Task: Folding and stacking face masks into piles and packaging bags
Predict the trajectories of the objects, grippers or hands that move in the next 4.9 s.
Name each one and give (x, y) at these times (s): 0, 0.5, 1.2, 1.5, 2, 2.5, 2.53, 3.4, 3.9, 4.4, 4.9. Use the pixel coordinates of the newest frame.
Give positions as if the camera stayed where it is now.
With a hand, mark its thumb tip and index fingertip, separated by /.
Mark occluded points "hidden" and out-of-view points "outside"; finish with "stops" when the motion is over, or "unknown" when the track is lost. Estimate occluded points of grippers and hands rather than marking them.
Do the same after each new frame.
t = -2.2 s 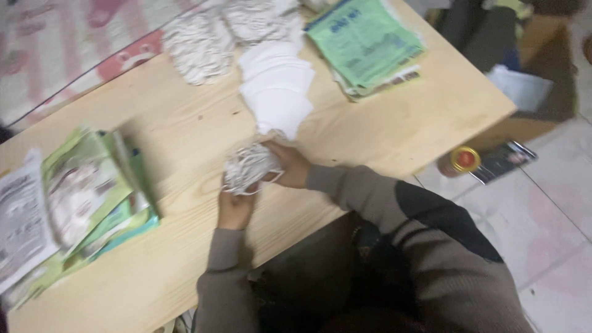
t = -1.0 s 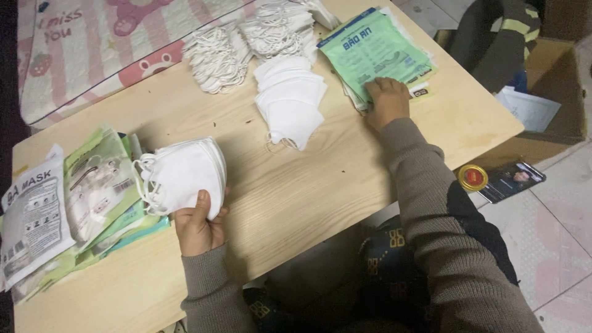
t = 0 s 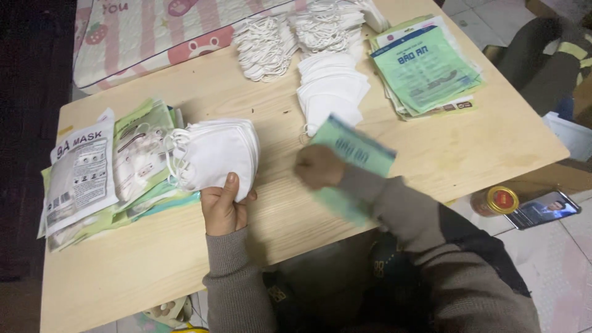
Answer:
bundle of white face masks: (215, 157) (259, 161) (364, 127) (365, 131) (328, 167) (326, 177) (326, 177) (313, 184) (318, 189) (319, 180) hidden
green Bao An mask bag: (350, 166) (296, 192) (287, 180) (284, 181) (274, 182) (268, 184) (268, 184) (267, 183) (271, 183) (284, 184) (289, 181)
left hand: (234, 166)/(233, 166) (261, 180)/(262, 181) (332, 180)/(310, 160) (324, 181)/(305, 156) (308, 184)/(303, 178) (295, 177)/(291, 175) (295, 177)/(291, 175) (290, 176)/(287, 174) (302, 181)/(299, 183) (313, 185)/(311, 187) (318, 186)/(313, 193)
right hand: (296, 169)/(305, 175) (312, 133)/(288, 137) (370, 137)/(371, 111) (371, 143)/(370, 121) (335, 174)/(330, 161) (328, 187)/(327, 178) (327, 187)/(327, 179) (314, 195)/(318, 196) (318, 179)/(319, 175) (311, 183)/(310, 168) (316, 189)/(317, 185)

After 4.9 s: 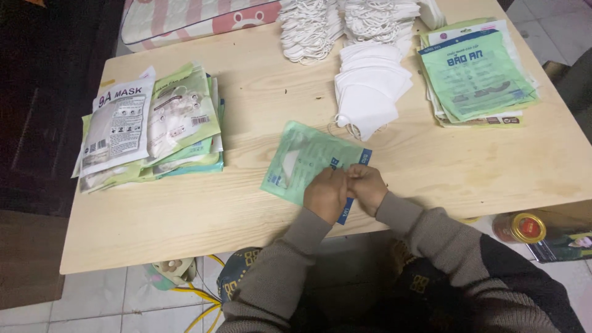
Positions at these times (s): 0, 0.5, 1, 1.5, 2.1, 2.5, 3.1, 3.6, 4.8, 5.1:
green Bao An mask bag: (314, 169) (310, 173) (308, 173) (310, 171) (309, 166) (326, 165) (311, 144) (228, 84) (157, 115) (157, 115)
left hand: (345, 178)/(339, 185) (351, 183)/(338, 181) (356, 235)/(335, 194) (340, 226)/(336, 203) (310, 199)/(313, 187) (270, 165)/(257, 147) (277, 166)/(265, 149) (204, 178)/(177, 166) (268, 172)/(260, 158) (279, 177)/(275, 165)
right hand: (340, 181)/(342, 178) (350, 175)/(343, 176) (348, 175)/(345, 176) (349, 172)/(352, 178) (375, 156)/(370, 137) (347, 179)/(342, 165) (327, 171)/(326, 150) (248, 93)/(249, 80) (352, 101)/(363, 76) (363, 109)/(372, 81)

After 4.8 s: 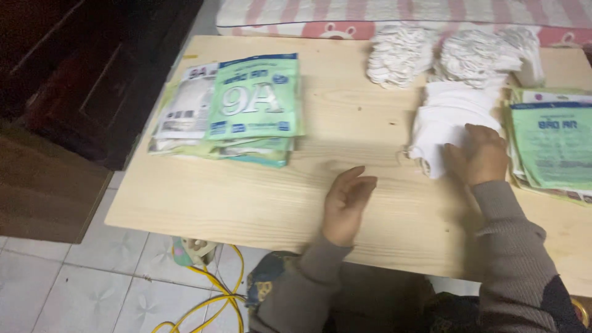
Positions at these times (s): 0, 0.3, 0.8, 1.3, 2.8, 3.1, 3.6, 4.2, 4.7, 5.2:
stack of white face masks: (437, 143) (437, 149) (432, 164) (402, 198) (401, 219) (402, 221) (399, 212) (409, 222) (403, 204) (402, 209)
left hand: (370, 187)/(364, 170) (364, 194)/(361, 181) (364, 190)/(367, 182) (384, 186)/(388, 179) (385, 198)/(392, 201) (388, 195)/(396, 197) (384, 194)/(390, 194) (390, 200)/(398, 199) (380, 185)/(382, 181) (388, 188)/(392, 184)
right hand: (449, 145)/(467, 125) (455, 155)/(473, 132) (445, 166)/(452, 159) (419, 188)/(416, 171) (408, 201)/(407, 192) (410, 199)/(406, 195) (414, 197)/(412, 197) (410, 205)/(411, 195) (456, 143)/(465, 123) (461, 153)/(464, 143)

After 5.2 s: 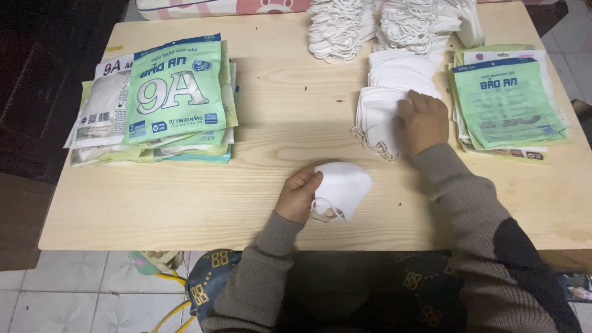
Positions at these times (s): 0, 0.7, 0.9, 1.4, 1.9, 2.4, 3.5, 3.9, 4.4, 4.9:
white folded face mask: (384, 125) (384, 126) (385, 126) (353, 185) hidden hidden hidden hidden hidden hidden
white folded face mask: hidden hidden hidden hidden (387, 117) (386, 121) (339, 173) hidden hidden hidden
left hand: (323, 170)/(328, 164) (323, 173)/(328, 167) (321, 172)/(326, 168) (317, 169)/(324, 165) (322, 171)/(328, 166) (322, 170)/(329, 165) (306, 162)/(314, 159) (314, 166)/(319, 159) (319, 168)/(324, 162) (319, 167)/(324, 162)
right hand: (400, 116)/(401, 105) (396, 127)/(402, 108) (406, 119)/(406, 104) (358, 168)/(356, 166) (359, 160)/(356, 149) (397, 132)/(411, 104) (344, 172)/(344, 145) (376, 134)/(379, 116) (403, 123)/(411, 98) (407, 116)/(405, 110)

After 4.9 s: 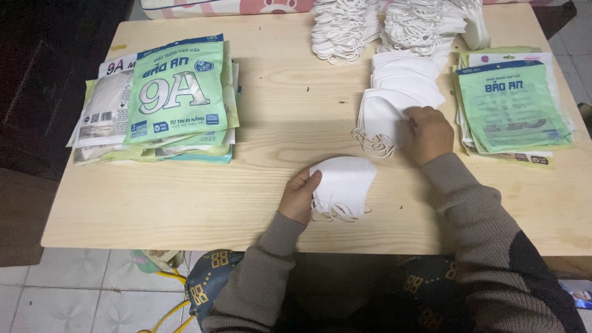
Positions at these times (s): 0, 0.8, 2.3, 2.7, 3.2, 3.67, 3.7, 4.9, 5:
white folded face mask: (387, 120) (343, 180) hidden hidden hidden hidden hidden hidden hidden
white folded face mask: hidden (386, 118) (369, 146) (342, 176) hidden hidden hidden hidden hidden
white folded face mask: hidden hidden hidden (386, 117) (382, 119) (397, 112) (394, 108) hidden hidden
right hand: (408, 120)/(407, 113) (361, 162)/(359, 158) (394, 130)/(391, 127) (360, 160)/(359, 158) (404, 127)/(414, 104) (426, 103)/(428, 100) (427, 99)/(432, 97) (398, 128)/(416, 96) (401, 123)/(410, 107)

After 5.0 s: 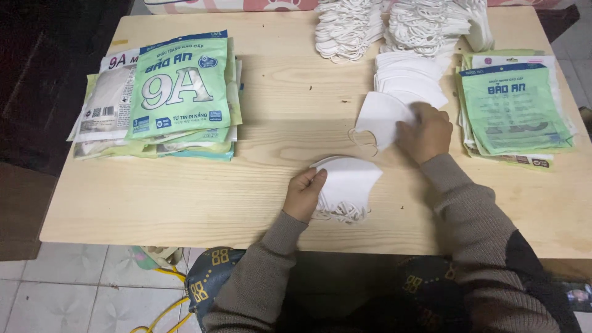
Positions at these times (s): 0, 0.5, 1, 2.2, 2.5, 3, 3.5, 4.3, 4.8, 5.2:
stack of white face masks: (347, 188) (339, 192) (346, 185) (345, 183) (345, 188) (344, 184) (343, 182) (351, 198) (352, 202) (353, 194)
white folded face mask: (383, 119) (365, 157) (349, 176) hidden hidden hidden hidden hidden hidden hidden
white folded face mask: hidden (407, 113) (407, 113) (394, 117) (354, 173) (345, 179) hidden hidden hidden hidden
fanned pile of white masks: (409, 83) (409, 83) (409, 83) (409, 83) (409, 83) (409, 83) (400, 83) (390, 112) (398, 119) (410, 117)
left hand: (319, 171)/(326, 172) (313, 165)/(322, 170) (320, 163)/(327, 166) (320, 166)/(326, 169) (315, 161)/(324, 170) (325, 167)/(328, 167) (317, 171)/(320, 169) (326, 180)/(329, 182) (324, 186)/(328, 184) (331, 177)/(327, 154)
right hand: (403, 124)/(413, 108) (386, 142)/(382, 140) (367, 162)/(365, 159) (422, 115)/(423, 111) (380, 158)/(375, 155) (366, 168)/(364, 166) (402, 57)/(426, 48) (375, 106)/(405, 99) (386, 150)/(392, 126) (387, 150)/(398, 124)

